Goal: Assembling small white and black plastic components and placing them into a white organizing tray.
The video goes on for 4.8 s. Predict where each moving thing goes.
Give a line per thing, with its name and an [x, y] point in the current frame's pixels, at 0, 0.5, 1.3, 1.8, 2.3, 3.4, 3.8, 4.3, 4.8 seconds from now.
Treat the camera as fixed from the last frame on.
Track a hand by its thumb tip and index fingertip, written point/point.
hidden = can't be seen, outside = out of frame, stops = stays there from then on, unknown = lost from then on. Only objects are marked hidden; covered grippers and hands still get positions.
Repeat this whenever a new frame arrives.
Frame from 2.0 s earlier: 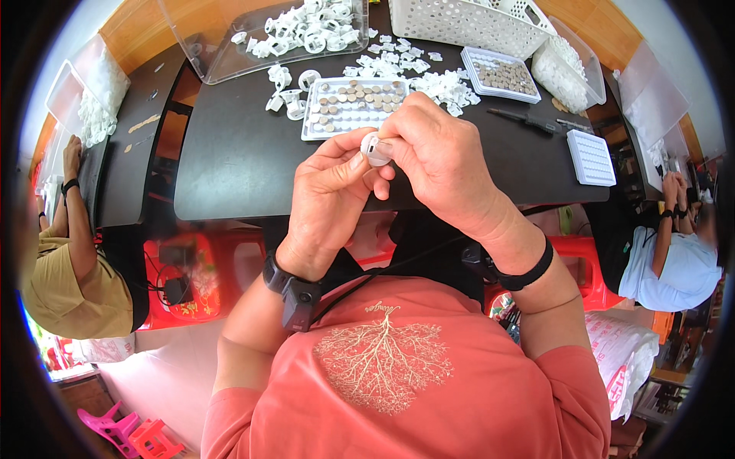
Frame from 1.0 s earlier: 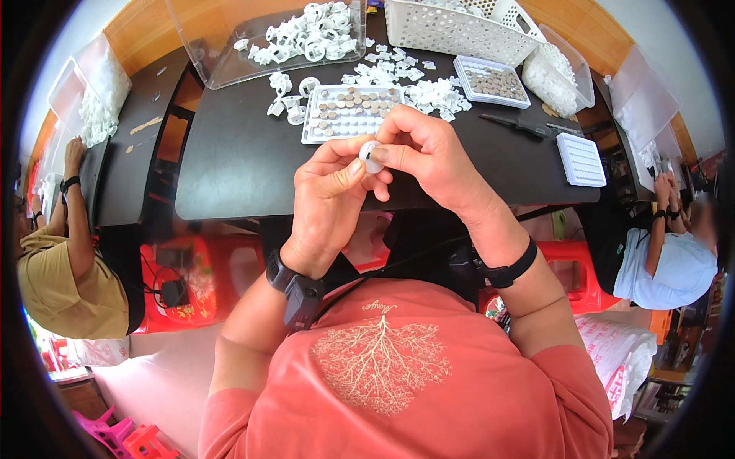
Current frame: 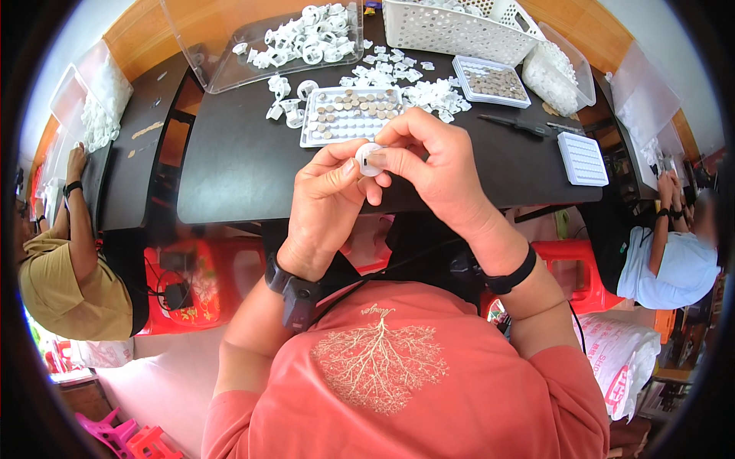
right hand: [379, 156]/[387, 155] [382, 156]/[385, 156] [378, 148]/[385, 149] [386, 152]/[390, 149] [385, 146]/[400, 148] [390, 150]/[399, 147] [391, 152]/[398, 149] [384, 152]/[390, 154] [376, 152]/[389, 156]

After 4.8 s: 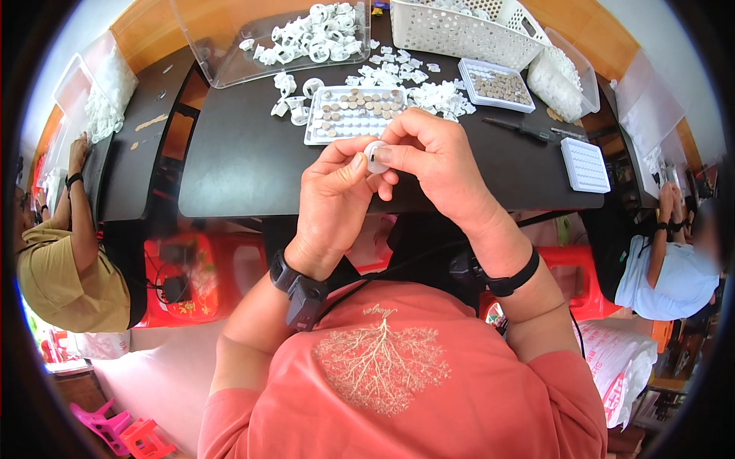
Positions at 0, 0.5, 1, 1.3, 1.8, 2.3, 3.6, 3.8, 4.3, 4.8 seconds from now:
white plastic ring housing: [377, 157] [442, 33] [357, 108] [346, 119] hidden hidden hidden hidden hidden hidden
white plastic ring housing: [312, 87] [312, 87] [312, 87] [312, 87] [312, 87] [319, 82] [351, 160] [306, 154] [304, 155] [319, 148]
left hand: [359, 154]/[374, 142] [339, 141]/[362, 119] [336, 123]/[341, 100] [334, 127]/[336, 115] [353, 158]/[364, 141] [346, 164]/[358, 145] [333, 163]/[351, 148] [287, 159]/[310, 142] [283, 159]/[306, 143] [300, 155]/[319, 137]
right hand: [380, 152]/[394, 157] [450, 28]/[456, 34] [364, 99]/[366, 98] [356, 120]/[353, 115] outside [324, 75]/[322, 72] [356, 138]/[349, 122] [351, 130]/[344, 126] [346, 138]/[343, 132] [354, 126]/[352, 121]

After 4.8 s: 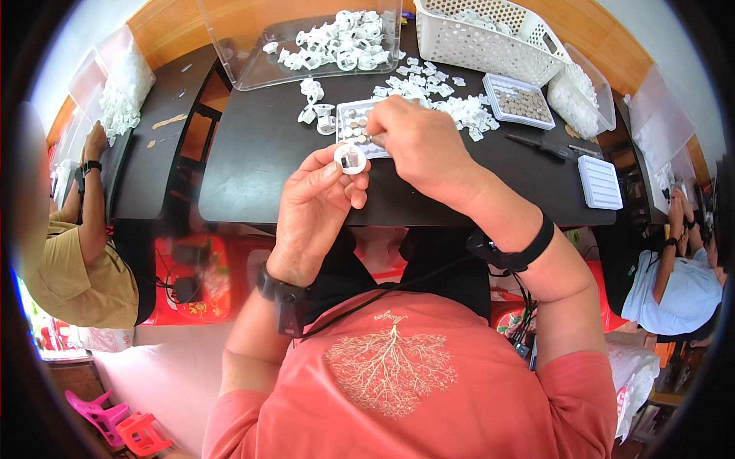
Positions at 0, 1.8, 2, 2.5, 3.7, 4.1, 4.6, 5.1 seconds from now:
white plastic ring housing: [350, 158] [383, 161] [381, 161] [380, 163] [382, 159] [384, 162] [387, 162] [393, 160]
left hand: [331, 165]/[349, 147] [368, 160]/[384, 150] [364, 160]/[383, 149] [363, 162]/[382, 150] [364, 157]/[379, 148] [370, 158]/[383, 150] stops
right hand: [384, 138]/[383, 132] [420, 129]/[415, 123] [414, 122]/[408, 119] [403, 122]/[402, 123] [397, 169]/[403, 159] [402, 164]/[400, 162] [395, 160]/[402, 164] [393, 155]/[394, 148]

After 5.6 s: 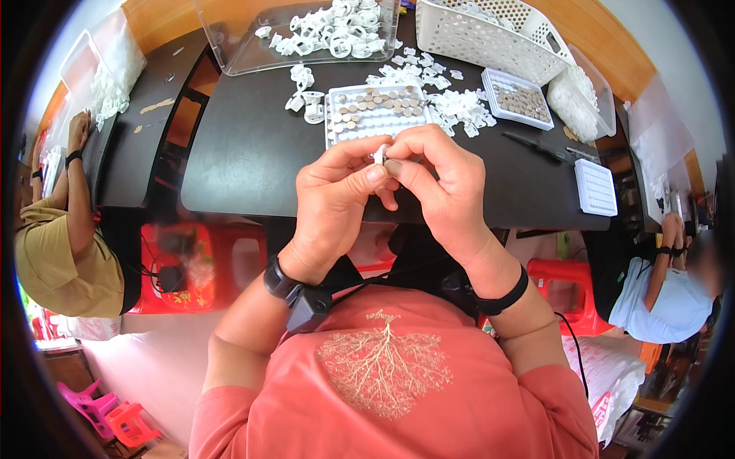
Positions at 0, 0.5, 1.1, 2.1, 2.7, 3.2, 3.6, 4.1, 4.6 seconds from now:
white plastic ring housing: [380, 156] [383, 161] [386, 165] [383, 165] [378, 157] [372, 155] [386, 167] [399, 150] [385, 147]
left hand: [378, 167]/[385, 140] [389, 172]/[388, 144] [391, 181]/[393, 149] [385, 176]/[389, 151] [360, 160]/[382, 137] [350, 151]/[378, 134] [373, 173]/[383, 151] [383, 147]/[401, 132] [366, 141]/[392, 128]
right hand: [399, 159]/[400, 159] [399, 161]/[401, 161] [401, 166]/[404, 161] [399, 180]/[400, 170] [415, 163]/[416, 153] [402, 171]/[403, 165] [403, 183]/[401, 153] [545, 143]/[543, 134] [527, 150]/[528, 144]

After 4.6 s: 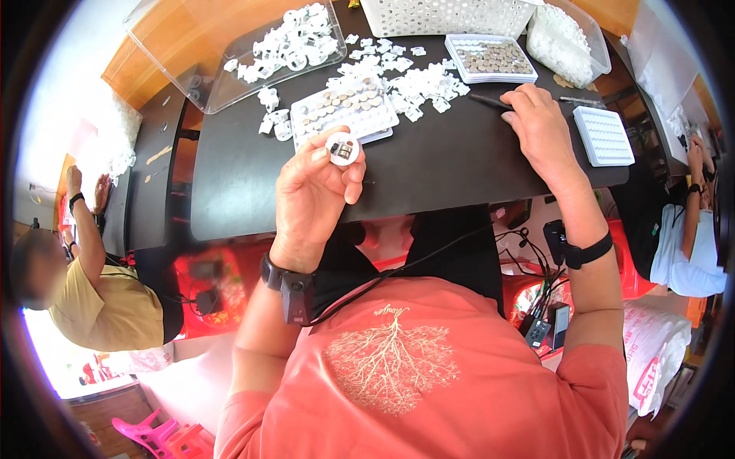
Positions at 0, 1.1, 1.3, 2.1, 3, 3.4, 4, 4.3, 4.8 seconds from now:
white plastic ring housing: [342, 148] [356, 153] [354, 152] [361, 149] [357, 142] [354, 148] [351, 144] [356, 151] [349, 147]
black pointed hand tool: [502, 104] [391, 150] [392, 151] [399, 146] [408, 134] [400, 138] [404, 137] [406, 139] [394, 140]
left hand: [319, 148]/[348, 128] [342, 152]/[352, 129] [343, 155]/[350, 130] [369, 163]/[360, 128] [355, 154]/[349, 122] [360, 160]/[347, 127] [357, 163]/[339, 127] [364, 168]/[346, 133] [355, 160]/[340, 130]
right hand: [512, 111]/[512, 104] [415, 163]/[420, 148] [410, 162]/[421, 150] [411, 169]/[419, 162] [414, 158]/[417, 149] [407, 168]/[414, 162] [411, 167]/[411, 160] [412, 168]/[412, 162] [400, 170]/[399, 163]

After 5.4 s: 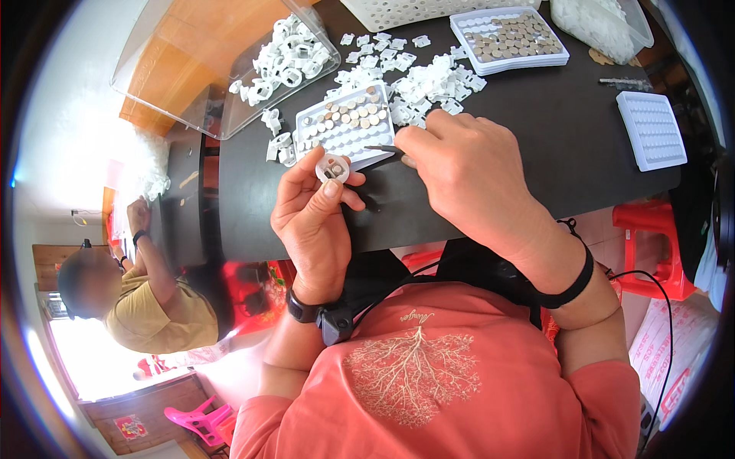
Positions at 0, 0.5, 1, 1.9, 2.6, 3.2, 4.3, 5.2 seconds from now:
white plastic ring housing: [332, 170] [323, 159] [329, 189] [350, 186] [353, 189] [346, 183] [345, 191] [352, 193]
black pointed hand tool: [388, 149] [531, 106] [526, 105] [539, 119] stops
left hand: [335, 181]/[320, 149] [342, 170]/[322, 140] [303, 207]/[323, 169] [332, 198]/[347, 173] [336, 202]/[349, 176] [328, 194]/[342, 168] [333, 204]/[337, 180] [340, 203]/[344, 184]
right hand: [425, 158]/[420, 151] [554, 111]/[552, 105] [553, 102]/[548, 88] [410, 104]/[408, 95] [402, 99]/[393, 98] [381, 126]/[377, 120] [358, 193]/[359, 190] [366, 180]/[370, 172]

